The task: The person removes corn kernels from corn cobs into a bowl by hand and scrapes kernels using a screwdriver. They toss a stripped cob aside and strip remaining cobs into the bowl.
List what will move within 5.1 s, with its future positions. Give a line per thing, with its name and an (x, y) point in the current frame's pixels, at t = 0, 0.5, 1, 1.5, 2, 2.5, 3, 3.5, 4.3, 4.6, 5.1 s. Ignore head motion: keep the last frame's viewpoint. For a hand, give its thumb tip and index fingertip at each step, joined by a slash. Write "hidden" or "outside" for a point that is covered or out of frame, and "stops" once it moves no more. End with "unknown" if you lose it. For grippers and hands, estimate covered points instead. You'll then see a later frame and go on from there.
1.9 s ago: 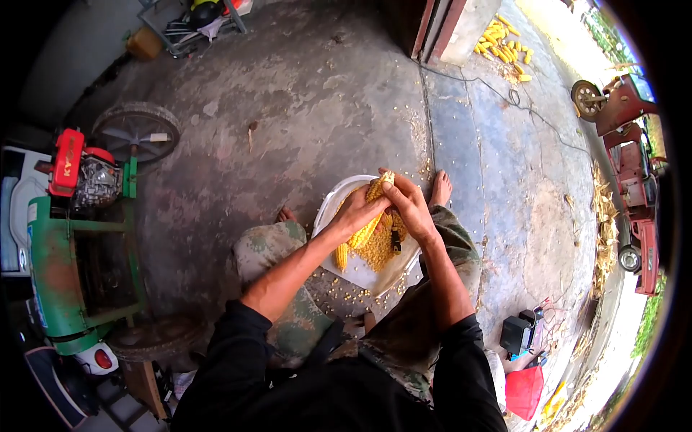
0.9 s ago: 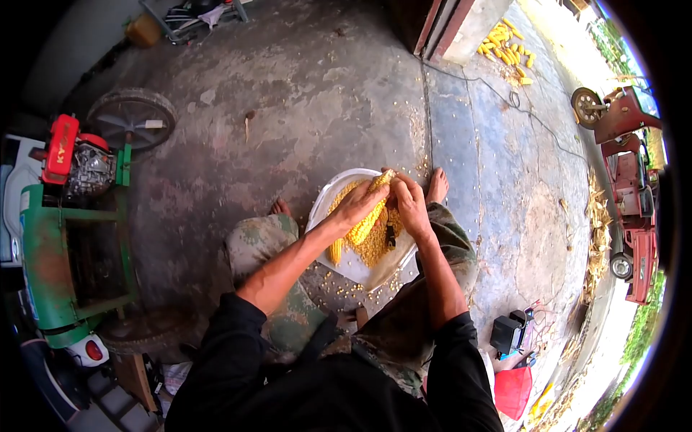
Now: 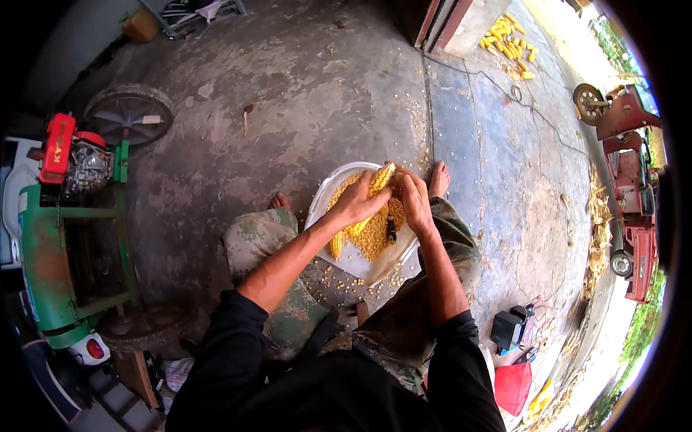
yellow corn cob: (370, 199) (366, 197) (363, 198) (367, 191) (365, 189) (363, 188) (360, 190) (358, 188) (355, 185) (354, 188) (362, 190)
left hand: (390, 192)/(380, 172) (391, 190)/(378, 174) (374, 164)/(384, 171) (373, 158)/(378, 165) (367, 155)/(370, 164) (364, 154)/(373, 162) (363, 157)/(365, 163) (356, 154)/(361, 162) (352, 152)/(354, 161) (356, 155)/(348, 167) (371, 162)/(362, 167)
right hand: (402, 176)/(388, 167) (405, 171)/(392, 170) (404, 169)/(385, 180) (377, 178)/(369, 185) (384, 176)/(372, 187) (384, 178)/(372, 175) (374, 181)/(367, 182) (367, 185)/(369, 171) (368, 186)/(358, 193) (368, 189)/(361, 202) (375, 180)/(366, 202)

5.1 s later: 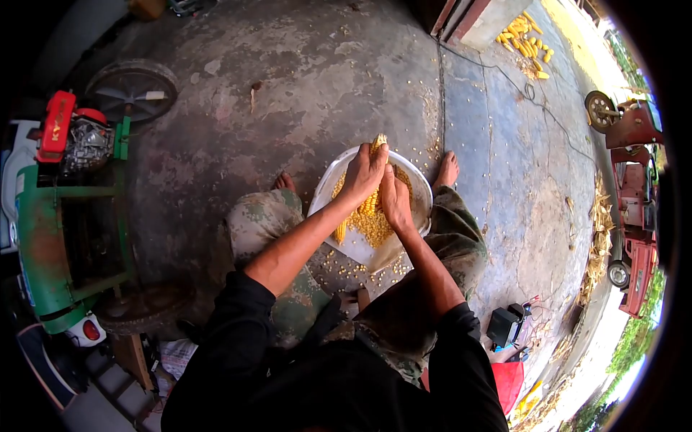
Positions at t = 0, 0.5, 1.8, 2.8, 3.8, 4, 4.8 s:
left hand: (386, 147)/(375, 151) (364, 132)/(366, 143) (402, 151)/(392, 135) (366, 132)/(362, 137) (367, 141)/(351, 141) stops
right hand: (390, 166)/(377, 188) (379, 174)/(369, 172) (391, 180)/(380, 175) (396, 166)/(377, 163) (390, 172)/(371, 177) (394, 171)/(372, 178) (392, 173)/(371, 190)

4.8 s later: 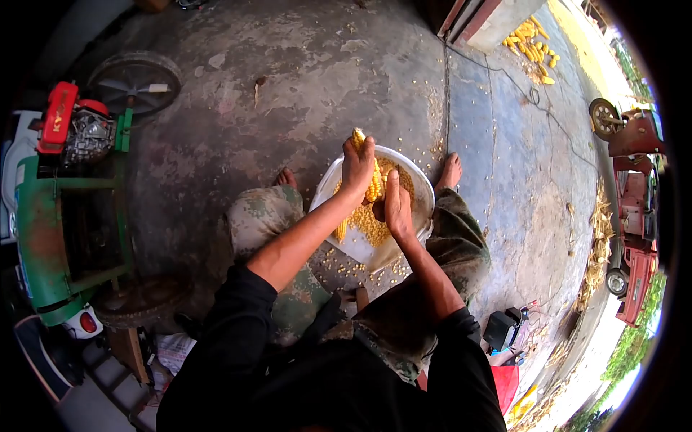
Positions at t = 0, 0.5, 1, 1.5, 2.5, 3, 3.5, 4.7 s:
yellow corn cob: (369, 166) (372, 170) (372, 176) (392, 176) (390, 175) (386, 174) (388, 181) (383, 183)
left hand: (370, 139)/(358, 139) (374, 142)/(362, 143) (373, 149)/(373, 149) (401, 179)/(396, 147) (403, 173)/(393, 143) (397, 176)/(390, 142) (397, 174)/(396, 150) (398, 178)/(394, 158)
right hand: (396, 173)/(374, 189) (399, 170)/(378, 184) (397, 172)/(390, 174) (409, 164)/(393, 168) (408, 170)/(391, 163) (403, 168)/(389, 168) (404, 163)/(393, 168) (406, 167)/(393, 164)

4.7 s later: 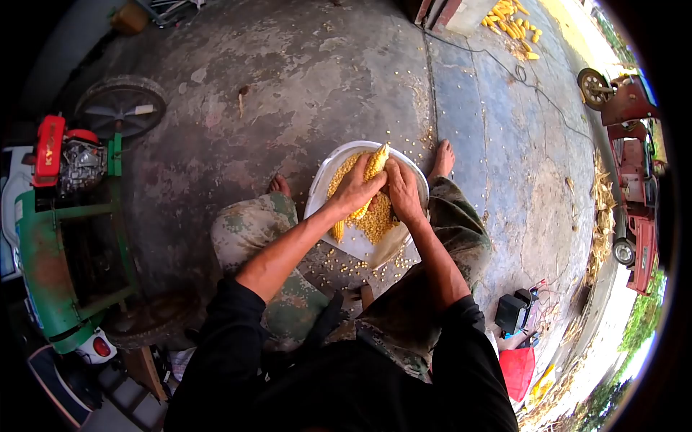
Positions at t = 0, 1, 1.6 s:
yellow corn cob: (371, 179) (369, 190) (366, 193)

